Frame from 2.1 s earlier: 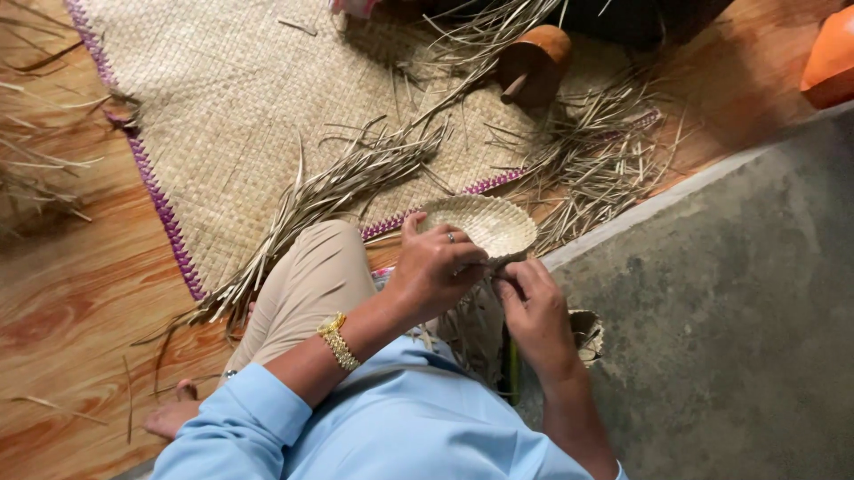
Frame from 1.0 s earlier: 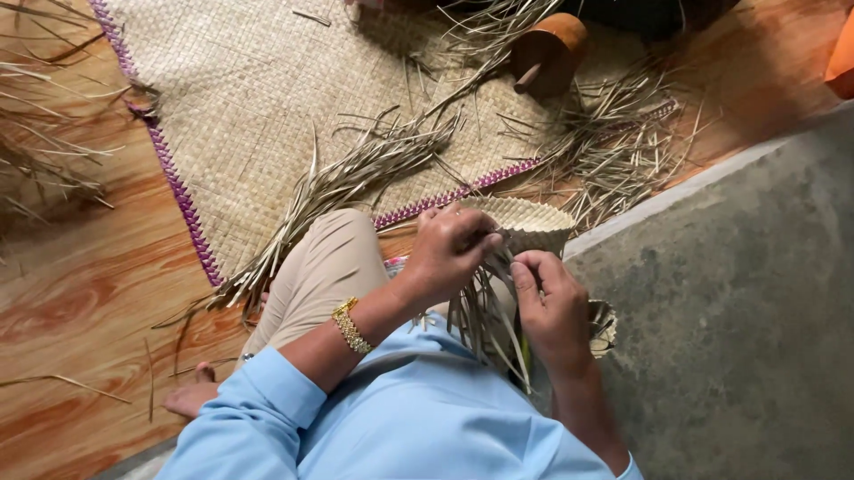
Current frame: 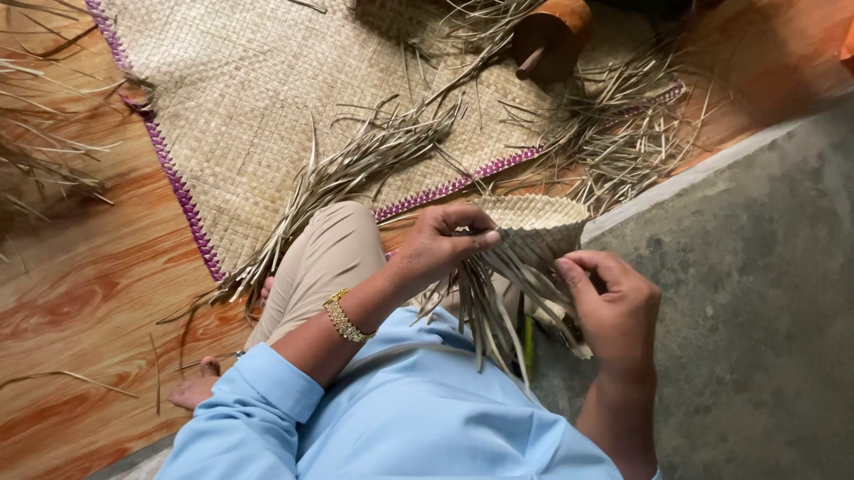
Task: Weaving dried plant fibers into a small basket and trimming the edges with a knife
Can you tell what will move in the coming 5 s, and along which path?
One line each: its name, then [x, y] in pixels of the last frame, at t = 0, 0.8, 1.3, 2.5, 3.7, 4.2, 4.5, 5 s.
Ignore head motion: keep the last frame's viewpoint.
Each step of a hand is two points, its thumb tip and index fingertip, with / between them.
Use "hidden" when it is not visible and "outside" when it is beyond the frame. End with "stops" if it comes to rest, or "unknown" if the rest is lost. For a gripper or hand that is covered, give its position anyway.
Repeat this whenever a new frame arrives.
unfinished woven basket with loose fibers: [526, 237] [520, 227] [523, 234] [519, 236] [516, 237] [510, 237] [530, 256] [532, 221]
left hand: [499, 240]/[498, 235] [514, 262]/[511, 247] [511, 255]/[509, 246] [505, 248]/[503, 235] [484, 234]/[484, 223] [484, 271]/[491, 257] [486, 265]/[492, 252] [514, 282]/[502, 289]
right hand: [558, 260]/[565, 259] [526, 271]/[532, 270] [525, 273]/[528, 273] [530, 273]/[540, 268] [559, 265]/[584, 245] [535, 279]/[544, 278] [598, 263]/[603, 264] [626, 254]/[602, 247]

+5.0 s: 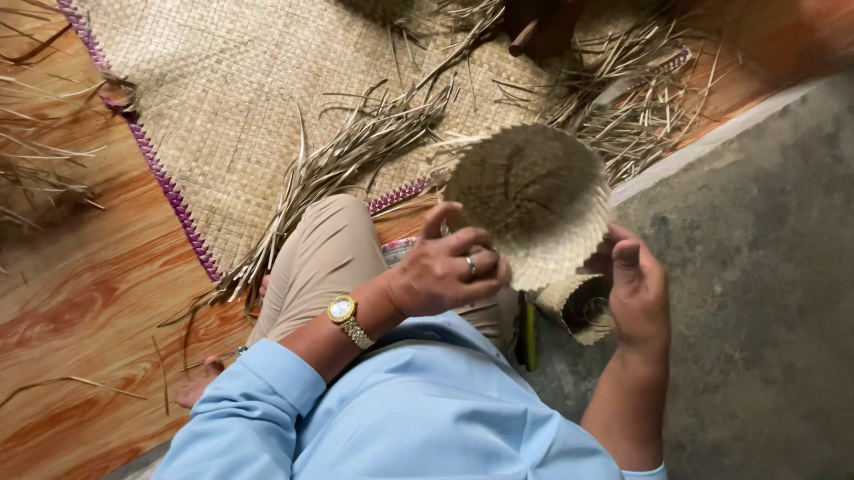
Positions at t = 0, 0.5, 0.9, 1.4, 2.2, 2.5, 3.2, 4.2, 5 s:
unfinished woven basket with loose fibers: [527, 207] [521, 228] [535, 232] [545, 262] [537, 283] [521, 274] [502, 267] [493, 302] [493, 260]
left hand: [510, 273]/[497, 280] [508, 281]/[506, 286] [482, 235]/[478, 145] [489, 210]/[507, 190] [504, 218]/[529, 180] [538, 211]/[541, 214] [538, 168]/[545, 165] [483, 237]/[492, 234] [449, 183]/[485, 171]
right hand: [628, 238]/[603, 230] [603, 252]/[596, 238] [609, 256]/[598, 272] [619, 249]/[627, 227] [588, 238]/[586, 223] [575, 234]/[569, 215] [562, 246]/[559, 230] [542, 255]/[550, 262] [587, 245]/[572, 239]

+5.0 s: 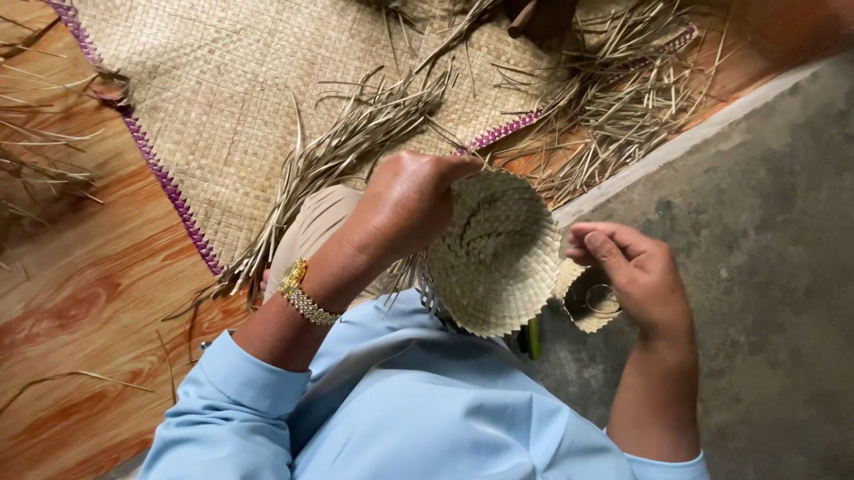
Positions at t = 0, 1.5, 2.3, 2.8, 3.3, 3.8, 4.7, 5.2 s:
unfinished woven basket with loose fibers: [491, 251] [493, 231] [488, 241] [469, 211] [448, 206] [454, 237] [478, 283] [479, 284]
knife with green handle: [532, 331] [532, 331] [532, 331] [532, 331] [532, 331] [533, 283] [550, 293] [546, 295]
left hand: [444, 172]/[481, 159] [433, 170]/[468, 143] [428, 176]/[464, 152] [406, 160]/[438, 127] [399, 160]/[431, 128] [409, 178]/[440, 160] [466, 202]/[493, 198] [468, 202]/[493, 200]
right hand: [587, 234]/[571, 227] [558, 225]/[563, 207] [592, 210]/[587, 206] [583, 234]/[573, 240] [546, 299]/[549, 294] [532, 315]/[536, 287] [558, 296]/[550, 287] [544, 300]/[541, 300]

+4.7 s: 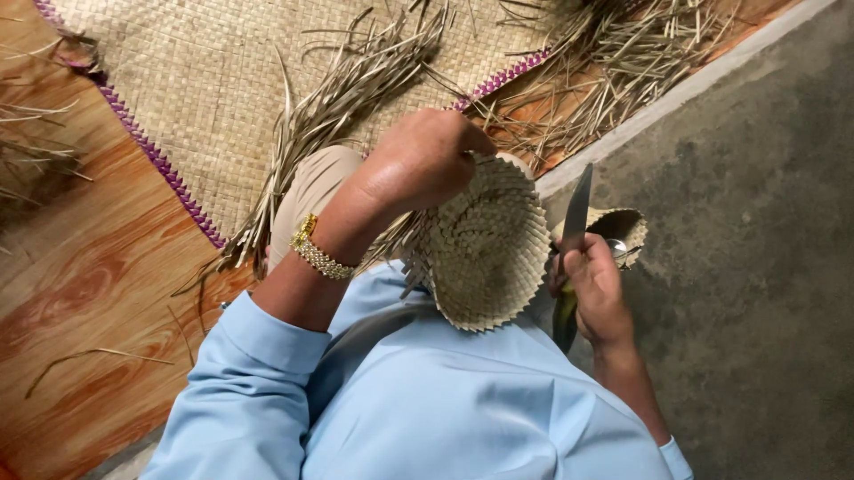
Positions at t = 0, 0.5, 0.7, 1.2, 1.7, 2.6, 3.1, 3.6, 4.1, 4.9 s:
unfinished woven basket with loose fibers: [486, 244] [487, 245] [487, 246] [487, 247] [480, 251] [489, 158] [505, 153] [521, 190] [509, 194] [505, 156]
knife with green handle: [571, 256] [564, 257] [558, 265] [574, 268] [560, 272] [548, 282] [539, 320] [539, 320] hidden hidden
left hand: [469, 157]/[498, 150] [472, 156]/[499, 152] [475, 161]/[499, 155] [474, 164]/[498, 159] [474, 168]/[494, 165] [439, 86]/[449, 42] [430, 109]/[447, 68] [454, 134]/[475, 100] [454, 138]/[464, 128] [473, 205]/[473, 167]
right hand: [571, 253]/[563, 244] [557, 258]/[553, 258] [551, 261]/[548, 270] [545, 275]/[564, 270] [545, 271]/[553, 279] [547, 286]/[557, 277] [595, 267]/[584, 262] [578, 300]/[585, 292] [510, 245]/[516, 238] [481, 231]/[509, 211]

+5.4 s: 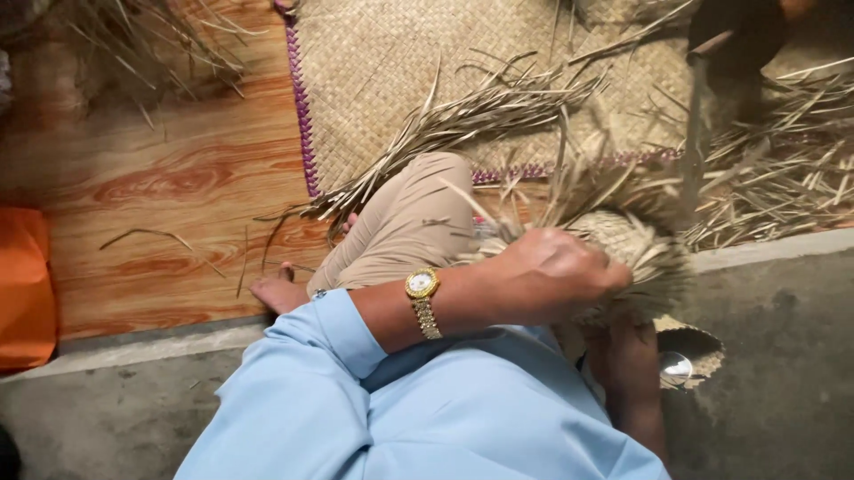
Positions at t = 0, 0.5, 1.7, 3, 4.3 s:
unfinished woven basket with loose fibers: [621, 260] [599, 255] [637, 259] [612, 263] [595, 246]
left hand: [597, 288]/[597, 276] [618, 304]/[647, 293] [588, 273]/[592, 275] [565, 265]/[575, 265] [560, 283]/[567, 284]
right hand: [586, 318]/[609, 300] [571, 298]/[585, 318] [586, 281]/[587, 305] [573, 306]/[576, 329] [545, 295]/[559, 314]

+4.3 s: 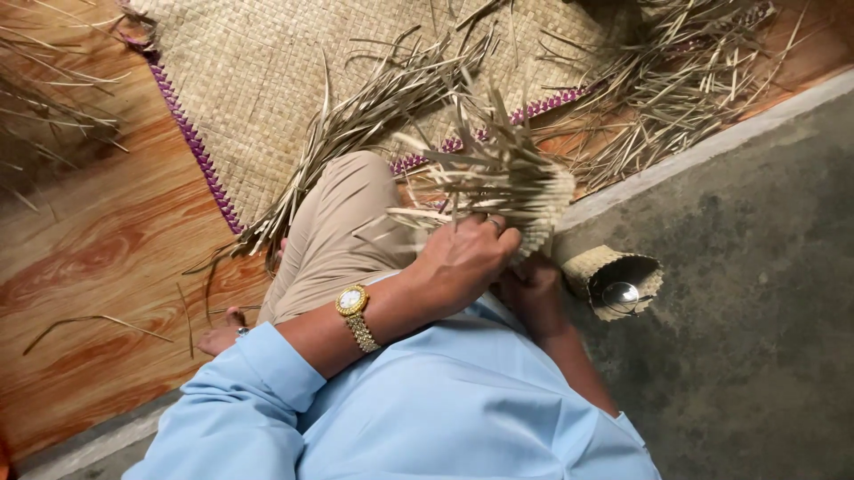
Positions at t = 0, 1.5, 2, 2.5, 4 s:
unfinished woven basket with loose fibers: [520, 203] [533, 226] [498, 211] [466, 168] [537, 239]
knife with green handle: hidden hidden hidden [557, 348] [612, 293]
left hand: [492, 251]/[500, 250] [534, 298]/[532, 295] [501, 242]/[495, 235] [465, 185]/[461, 179] [535, 248]/[534, 241]
right hand: [492, 262]/[511, 276] [542, 262]/[529, 260] [524, 257]/[520, 256] [564, 332]/[566, 324] [607, 284]/[604, 280]

